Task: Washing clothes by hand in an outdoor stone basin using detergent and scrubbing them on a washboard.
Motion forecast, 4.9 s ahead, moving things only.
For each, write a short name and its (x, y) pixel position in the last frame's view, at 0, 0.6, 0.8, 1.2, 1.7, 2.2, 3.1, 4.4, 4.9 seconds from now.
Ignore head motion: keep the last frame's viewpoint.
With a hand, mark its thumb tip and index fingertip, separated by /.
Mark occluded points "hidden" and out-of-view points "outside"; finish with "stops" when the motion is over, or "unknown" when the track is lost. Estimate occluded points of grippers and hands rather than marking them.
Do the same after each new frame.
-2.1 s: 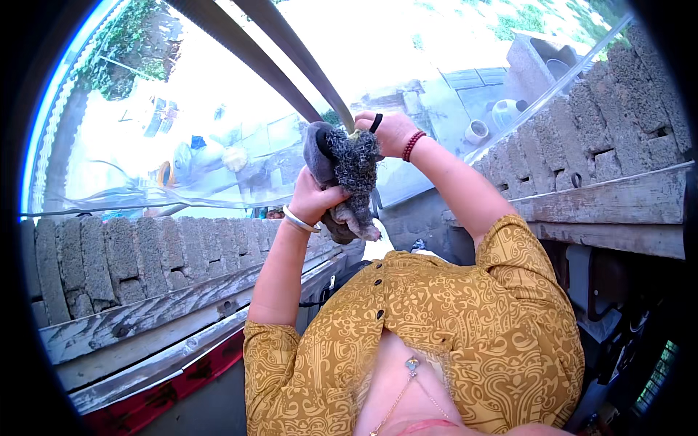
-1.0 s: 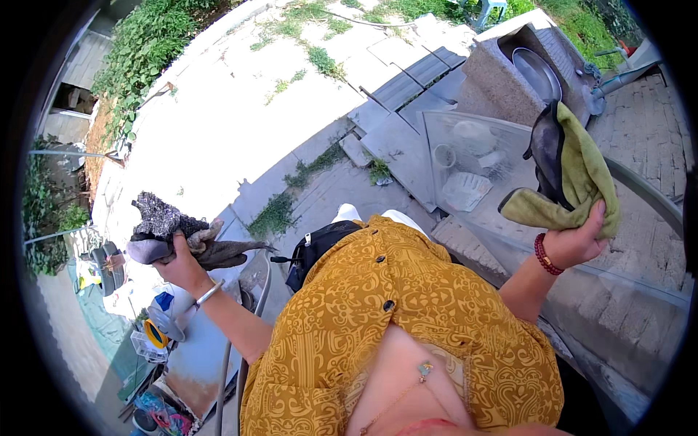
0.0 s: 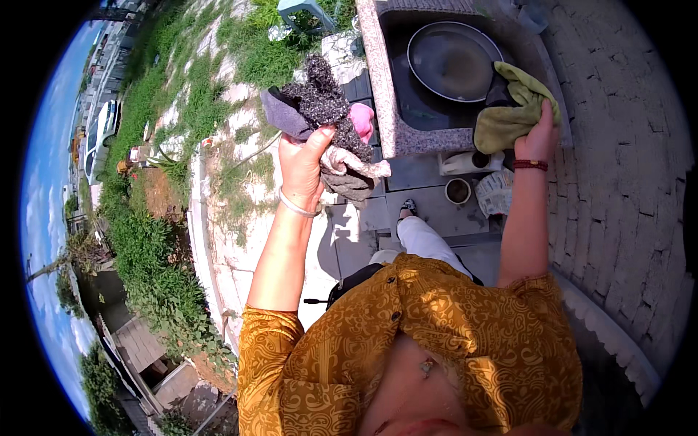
bundle of dark and pink cloths: (327, 136) (454, 21) (459, 36) (458, 41) (449, 50) (450, 62) (465, 61) (452, 70) (452, 82)
green cloth: (515, 109) (478, 26) (478, 26) (478, 26) (478, 26) (478, 26) (491, 87) (468, 66) (468, 66)
steel wool scourer: (324, 100) (486, 40) (486, 40) (486, 40) (486, 40) (486, 40) (486, 40) (486, 40) (528, 70)
beige rag: (354, 165) (454, 44) (455, 62) (484, 77) (493, 69) stops
small pink-handled tool: hidden hidden hidden (460, 70) (470, 75) (508, 92) hidden hidden hidden
left hand: (328, 123)/(316, 101) (451, 35)/(461, 20) (445, 52)/(460, 41) (444, 54)/(449, 46) (435, 55)/(435, 41) (439, 88)/(456, 74) (452, 63)/(455, 62) (442, 78)/(455, 73) (444, 81)/(455, 68)
right hand: (549, 96)/(543, 92) (470, 57)/(473, 52) (473, 74)/(476, 75) (490, 85)/(493, 88) (483, 83)/(488, 79) (503, 94)/(507, 93) (466, 73)/(475, 73) (480, 75)/(497, 81) (518, 82)/(528, 92)

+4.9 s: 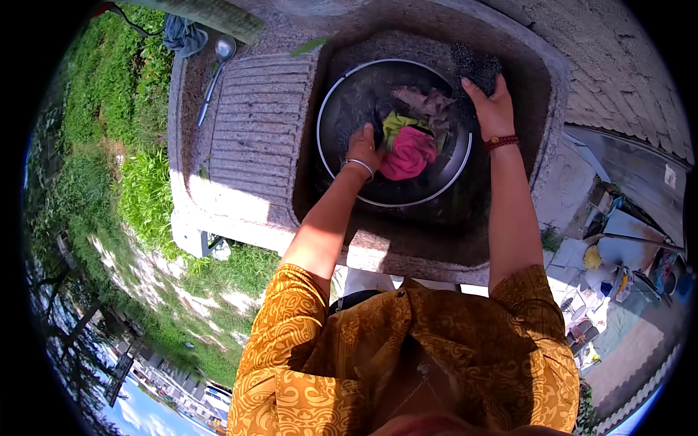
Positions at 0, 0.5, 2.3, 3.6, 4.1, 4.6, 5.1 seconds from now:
bundle of dark and pink cloths: (399, 147) (402, 151) (351, 172) (263, 123) stops
green cloth: (399, 123) (399, 123) (356, 137) (322, 97) stops
steel wool scourer: (476, 68) (483, 87) (568, 75) stops
left hand: (383, 146)/(367, 120) (384, 149)/(371, 126) (368, 158)/(370, 137) (213, 217)/(206, 203) (309, 283)/(315, 272) (313, 273)/(309, 268) (306, 290)/(302, 288)
right hand: (461, 78)/(472, 67) (494, 92)/(500, 77) (353, 180)/(373, 137) (484, 136)/(488, 117) (444, 305)/(445, 303) (430, 330)/(430, 327) (426, 327)/(427, 328)

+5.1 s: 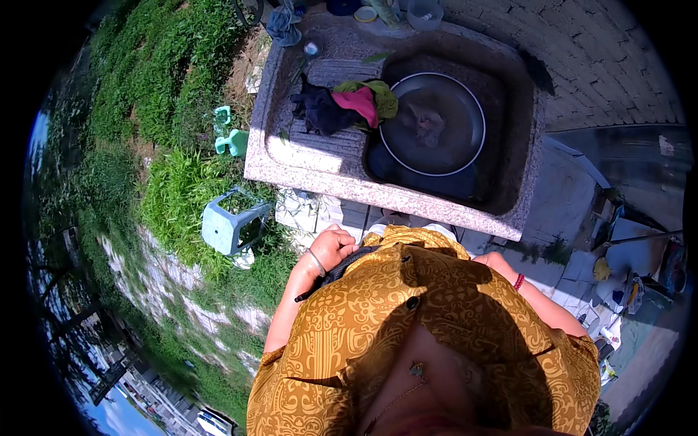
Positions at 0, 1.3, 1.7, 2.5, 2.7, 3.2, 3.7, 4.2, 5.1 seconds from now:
bundle of dark and pink cloths: (336, 107) (336, 107) (336, 107) (320, 102) (301, 99) (330, 100) (330, 100) (330, 100) hidden
green cloth: (376, 96) (376, 96) (376, 96) (335, 94) (315, 95) (373, 96) hidden hidden hidden
beige rag: (425, 124) (425, 124) (431, 128) (353, 77) (347, 77) (347, 77) hidden hidden hidden
clear plastic door curtain panel: hidden hidden hidden hidden hidden hidden (630, 181) (630, 181) (664, 153)
clear plastic door curtain panel: hidden hidden hidden hidden hidden (593, 146) (593, 146) (593, 146) (615, 58)
left hand: (357, 248)/(352, 247) (311, 286)/(313, 284) (333, 184)/(332, 178) (316, 99)/(307, 92) (305, 96)/(292, 88) (430, 145)/(425, 120) (471, 181)/(448, 142) (539, 152)/(525, 144) (642, 81)/(641, 74)
right hand: (465, 276)/(466, 277) (417, 236)/(413, 237) (433, 129)/(443, 117) (355, 125)/(360, 95) (405, 140)/(413, 119) (543, 220)/(543, 217) (580, 259)/(584, 257) (632, 199)/(634, 195) (662, 131)/(664, 128)

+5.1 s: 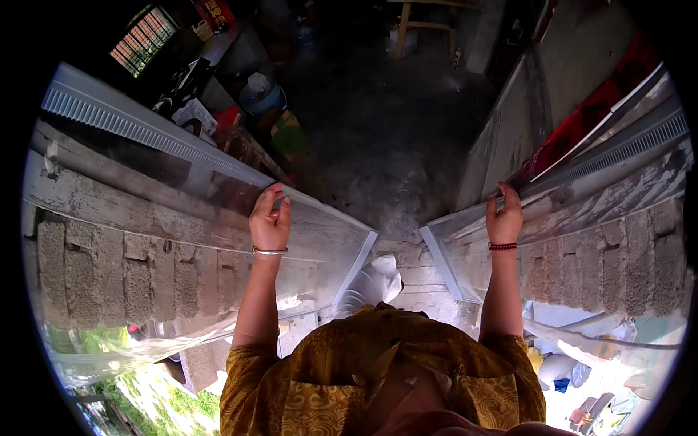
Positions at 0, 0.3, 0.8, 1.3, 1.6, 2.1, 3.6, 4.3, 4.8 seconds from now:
yellow detergent bottle: hidden hidden hidden hidden (204, 26) (204, 26) (206, 39) (205, 25) (254, 22)
yellow pump dispenser: hidden hidden hidden hidden hidden (188, 30) (193, 36) (193, 24) (240, 25)
clear plastic door curtain panel: (534, 223) (550, 251) hidden hidden hidden hidden hidden (413, 181) (413, 181)
clear plastic door curtain panel: (234, 213) (209, 274) (267, 251) hidden hidden hidden hidden (296, 138) (296, 138)
left hand: (288, 197)/(283, 186) (248, 200)/(244, 192) (255, 239)/(242, 233) (335, 261)/(326, 268) (290, 179)/(286, 184) (266, 125)/(261, 131) (362, 25)/(374, 30) (357, 21)/(368, 24) (352, 25)/(360, 29)
right hand: (494, 195)/(501, 181) (487, 201)/(500, 187) (465, 191)/(468, 194) (390, 66)/(394, 70) (393, 64)/(397, 66) (368, 45)/(371, 46) (203, 44)/(201, 42) (201, 29)/(197, 31) (244, 33)/(239, 36)

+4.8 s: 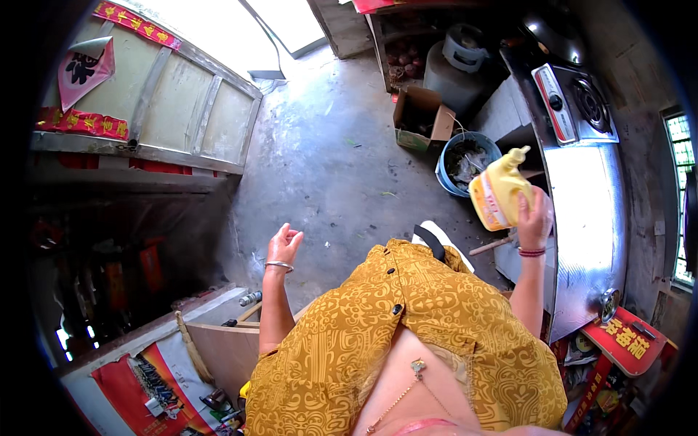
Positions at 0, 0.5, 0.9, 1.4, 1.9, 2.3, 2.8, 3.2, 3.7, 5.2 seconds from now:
yellow detergent bottle: (501, 194) (355, 81) (296, 46) (252, 10) (229, 1) outside outside outside outside outside
yellow pump dispenser: (518, 156) (338, 77) (285, 34) (245, 10) (222, 5) outside outside outside outside outside
clear plastic door curtain panel: (224, 27) (224, 27) (224, 27) (224, 27) (191, 1) (188, 1) (186, 1) hidden hidden hidden
clear plastic door curtain panel: (286, 22) (286, 22) (286, 22) (286, 22) outside outside outside outside hidden hidden
left hand: (301, 231)/(291, 224) (272, 257)/(267, 262) (262, 222)/(258, 225) (218, 18)/(216, 19) outside outside outside outside outside outside
right hand: (522, 191)/(531, 185) (374, 96)/(379, 86) (310, 45)/(316, 41) (260, 18)/(268, 11) (239, 4)/outside outside outside outside outside outside

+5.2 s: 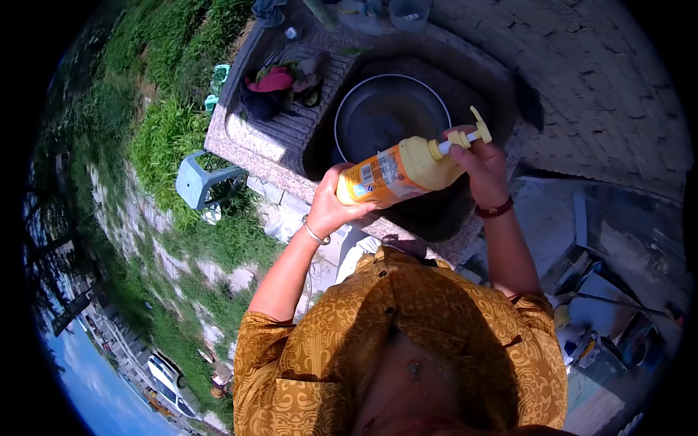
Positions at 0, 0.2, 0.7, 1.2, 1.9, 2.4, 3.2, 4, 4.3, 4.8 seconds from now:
bundle of dark and pink cloths: (270, 87) (270, 87) (270, 87) (270, 87) (270, 87) (260, 79) (294, 88) stops
yellow detergent bottle: (395, 174) (379, 181) (361, 161) (429, 161) (452, 165) (448, 161) (404, 149) (331, 75) (343, 72) (389, 108)
yellow pump dispenser: (465, 137) (517, 113) (501, 118) hidden hidden hidden hidden hidden hidden hidden
left hand: (374, 205)/(353, 165) (353, 209)/(343, 183) (328, 184)/(332, 170) (388, 185)/(383, 182) (357, 143)/(356, 136) (279, 96)/(274, 86) (289, 114)/(280, 108) (277, 108)/(281, 116) (273, 111)/(263, 101) (316, 75)/(315, 69)
right hand: (454, 143)/(451, 129) (523, 110)/(512, 99) (506, 115)/(500, 118) (432, 185)/(453, 162) (470, 187)/(474, 151) (452, 188)/(475, 158) (413, 177)/(430, 144) (351, 96)/(344, 58) (354, 97)/(369, 59) (387, 140)/(414, 109)

